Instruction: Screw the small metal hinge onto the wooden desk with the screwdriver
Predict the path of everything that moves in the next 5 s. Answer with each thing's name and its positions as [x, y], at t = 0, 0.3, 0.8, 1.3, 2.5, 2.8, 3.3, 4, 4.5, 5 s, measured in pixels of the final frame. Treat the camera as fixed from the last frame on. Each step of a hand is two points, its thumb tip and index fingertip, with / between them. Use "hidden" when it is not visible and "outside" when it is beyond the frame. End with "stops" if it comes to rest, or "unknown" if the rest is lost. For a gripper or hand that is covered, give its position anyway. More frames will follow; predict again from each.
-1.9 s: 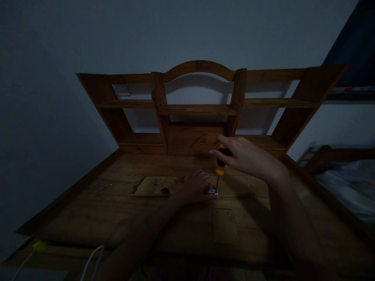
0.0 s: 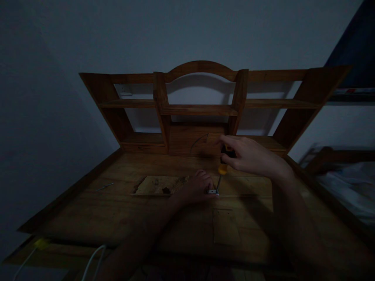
left hand: [219, 199]/[210, 190] [219, 199]/[210, 190] [218, 199]/[209, 189] [217, 200]/[207, 188] [197, 169]/[193, 178] [201, 171]/[199, 175] [217, 197]/[212, 186] [216, 196]/[211, 190] stops

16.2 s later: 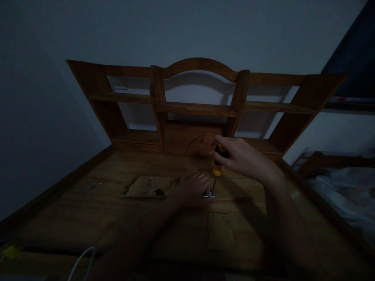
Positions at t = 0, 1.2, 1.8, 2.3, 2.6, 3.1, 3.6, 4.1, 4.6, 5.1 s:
right hand: [215, 154]/[214, 148] [216, 156]/[214, 146] [216, 159]/[212, 148] [215, 155]/[212, 146] [216, 155]/[215, 148] [217, 152]/[221, 149] [217, 153]/[221, 149] [219, 153]/[224, 150] [215, 153]/[221, 150] [215, 152]/[220, 147]

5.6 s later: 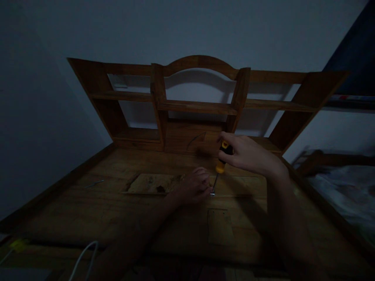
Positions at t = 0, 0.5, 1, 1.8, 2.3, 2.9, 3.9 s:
small metal hinge: [211, 192] [211, 192] [211, 192] [211, 192] [211, 192] [209, 197] [205, 199]
left hand: [212, 189]/[204, 191] [211, 188]/[204, 191] [211, 188]/[204, 190] [210, 189]/[204, 191] [212, 190]/[205, 192] [209, 189]/[205, 192] [212, 200]/[210, 190]

